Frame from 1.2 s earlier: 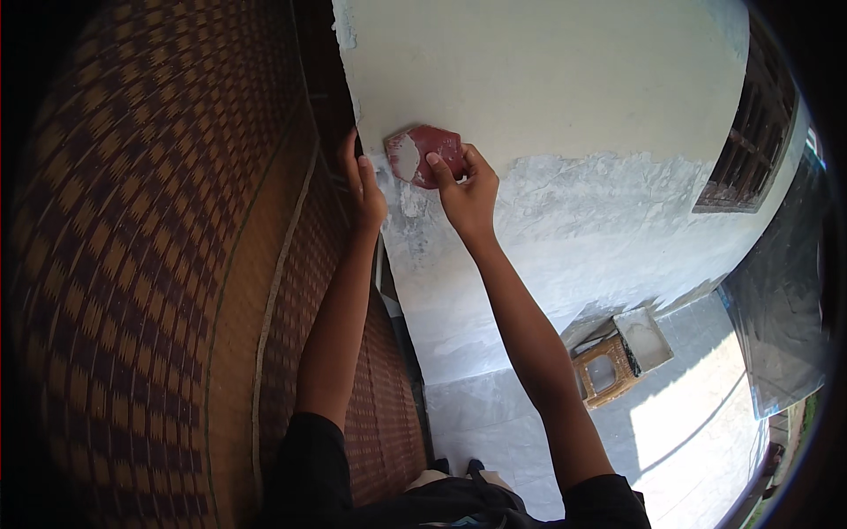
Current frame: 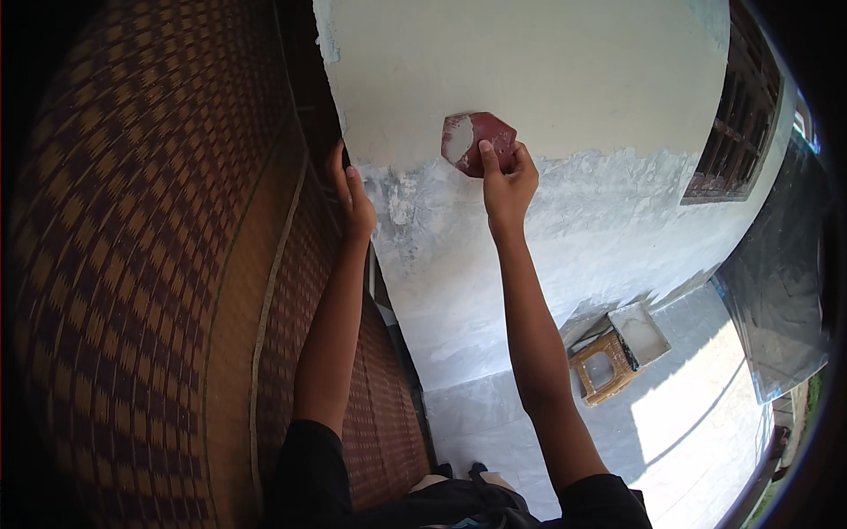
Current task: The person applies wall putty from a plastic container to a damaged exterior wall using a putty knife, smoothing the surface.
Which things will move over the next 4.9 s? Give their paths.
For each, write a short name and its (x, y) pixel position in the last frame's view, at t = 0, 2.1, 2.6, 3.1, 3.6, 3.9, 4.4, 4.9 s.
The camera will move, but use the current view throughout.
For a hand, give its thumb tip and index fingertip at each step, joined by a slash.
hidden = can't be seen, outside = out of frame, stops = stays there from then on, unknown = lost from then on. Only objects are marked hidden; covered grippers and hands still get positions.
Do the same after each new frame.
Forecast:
red plastic putty scraper: (478, 144) (386, 168) (398, 162) (407, 163) (385, 164) (396, 164) (400, 159) (384, 162)
left hand: (348, 169)/(341, 142) (342, 170)/(343, 144) (339, 168)/(343, 146) (341, 168)/(346, 147) (339, 168)/(346, 149) (341, 171)/(345, 151) (343, 180)/(350, 163) (339, 190)/(352, 181)
right hand: (476, 143)/(482, 140) (400, 165)/(411, 155) (409, 162)/(421, 152) (412, 165)/(423, 155) (395, 166)/(408, 157) (404, 165)/(414, 158) (406, 159)/(416, 152) (398, 161)/(407, 151)

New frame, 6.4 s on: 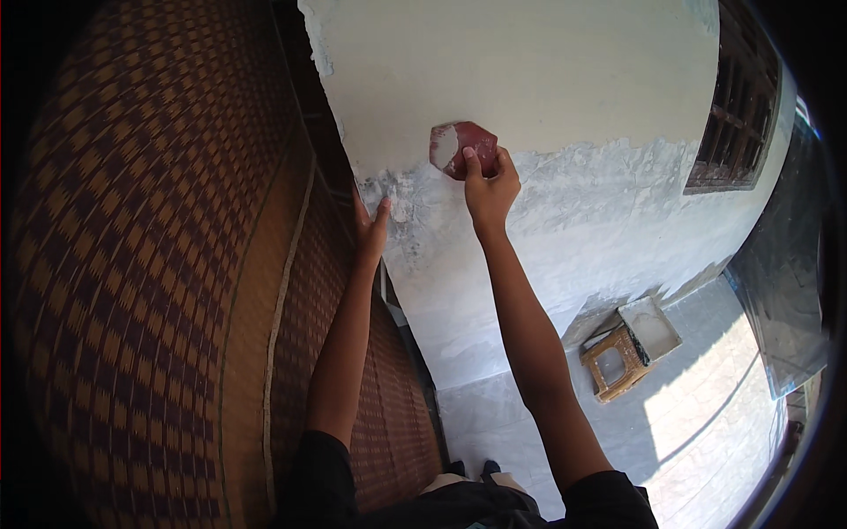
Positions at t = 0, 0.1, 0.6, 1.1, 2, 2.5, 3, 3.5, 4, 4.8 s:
red plastic putty scraper: (463, 151) (486, 147) (383, 169) (390, 167) (400, 149) (400, 157) (445, 158) (466, 145) (456, 144) (405, 167)
right hand: (470, 150)/(481, 148) (488, 148)/(497, 148) (388, 172)/(399, 159) (396, 168)/(406, 157) (402, 153)/(413, 145) (415, 155)/(426, 149) (452, 159)/(459, 155) (471, 146)/(481, 146) (467, 143)/(477, 141) (416, 167)/(423, 161)

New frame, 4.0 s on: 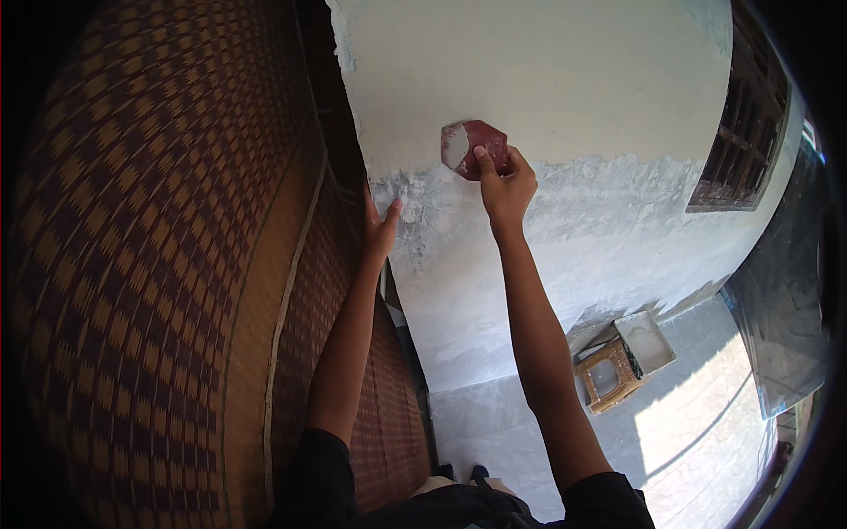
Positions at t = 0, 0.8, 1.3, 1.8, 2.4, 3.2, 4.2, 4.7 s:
red plastic putty scraper: (474, 149) (422, 168) (406, 168) (400, 168) (420, 163) (401, 165) (546, 151) (499, 151)
right hand: (485, 150)/(494, 148) (434, 170)/(440, 164) (411, 169)/(420, 162) (411, 168)/(422, 159) (428, 165)/(437, 158) (410, 166)/(421, 160) (543, 150)/(550, 154) (506, 151)/(515, 149)

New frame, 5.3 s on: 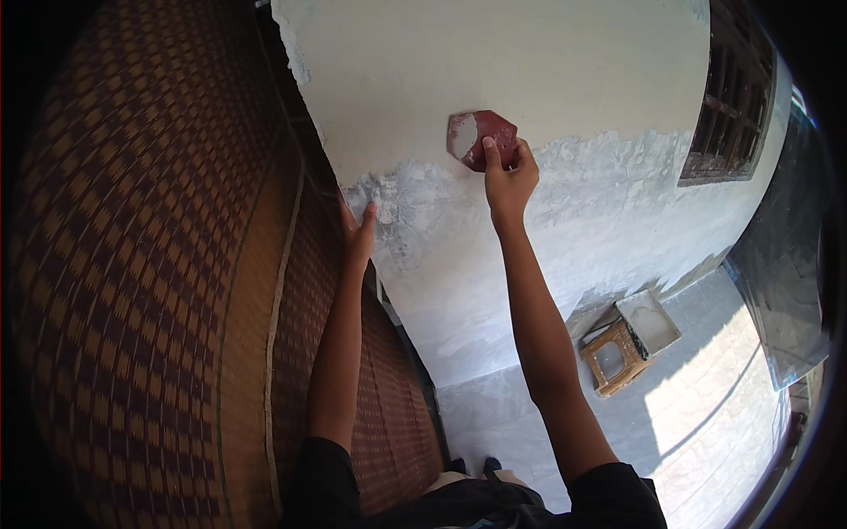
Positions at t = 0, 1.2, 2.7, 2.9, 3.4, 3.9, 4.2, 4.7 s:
red plastic putty scraper: (482, 140) (408, 167) (584, 142) (531, 143) (574, 133) (641, 175) (686, 211) (700, 279)
left hand: (373, 204)/(342, 182) (371, 206)/(343, 185) (373, 204)/(344, 185) (369, 205)/(341, 186) (367, 212)/(338, 197) (450, 193)/(434, 184) (581, 194)/(579, 190) (654, 259)/(653, 254)
right hand: (480, 141)/(488, 138) (418, 167)/(428, 157) (580, 139)/(583, 139) (538, 142)/(541, 141) (578, 132)/(580, 132) (647, 177)/(646, 175) (693, 212)/(691, 211) (705, 278)/(704, 278)

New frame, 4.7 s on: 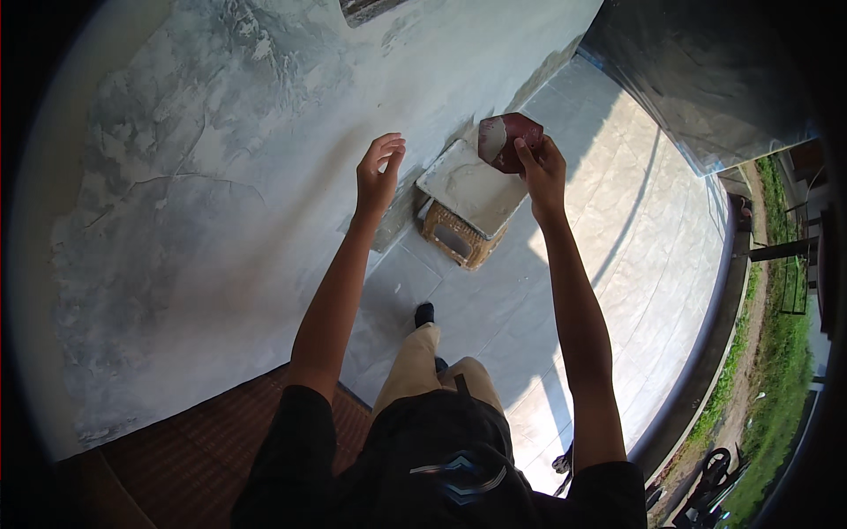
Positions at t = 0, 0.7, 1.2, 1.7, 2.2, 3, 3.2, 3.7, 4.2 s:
red plastic putty scraper: (510, 143) (475, 201) (463, 196) (462, 200) (458, 204) (452, 205) (452, 206) (462, 206) (455, 203)
left hand: (399, 149)/(397, 138) (436, 199)/(434, 196) (437, 208)/(430, 200) stops
right hand: (517, 140)/(518, 137) (478, 198)/(482, 192) (465, 196)/(467, 190) (465, 200)/(467, 194) (462, 203)/(463, 196) (459, 202)/(453, 199) (461, 205)/(454, 201) (463, 206)/(466, 200) (457, 202)/(460, 197)

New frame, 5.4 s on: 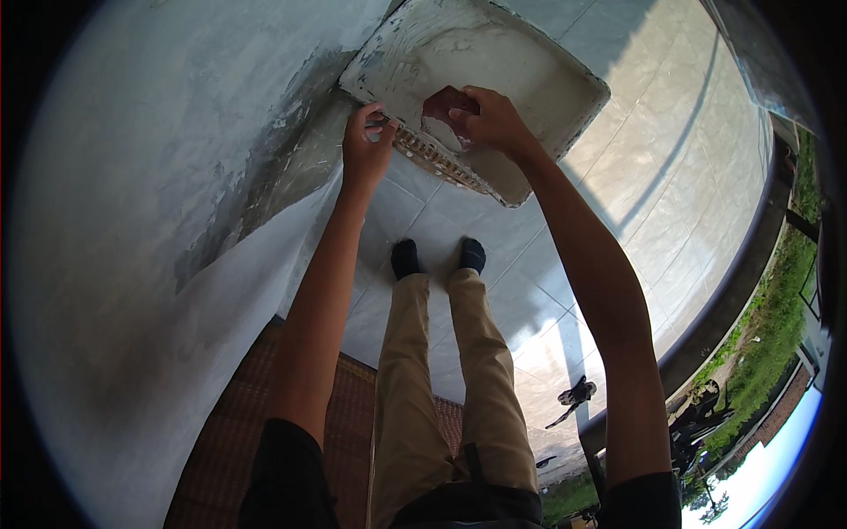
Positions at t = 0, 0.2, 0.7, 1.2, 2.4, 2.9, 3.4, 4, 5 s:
red plastic putty scraper: (450, 118) (453, 119) (461, 120) (471, 116) hidden hidden hidden hidden hidden
right hand: (454, 114)/(461, 102) (457, 116)/(464, 104) (463, 117)/(467, 102) (476, 107)/(470, 104) unknown

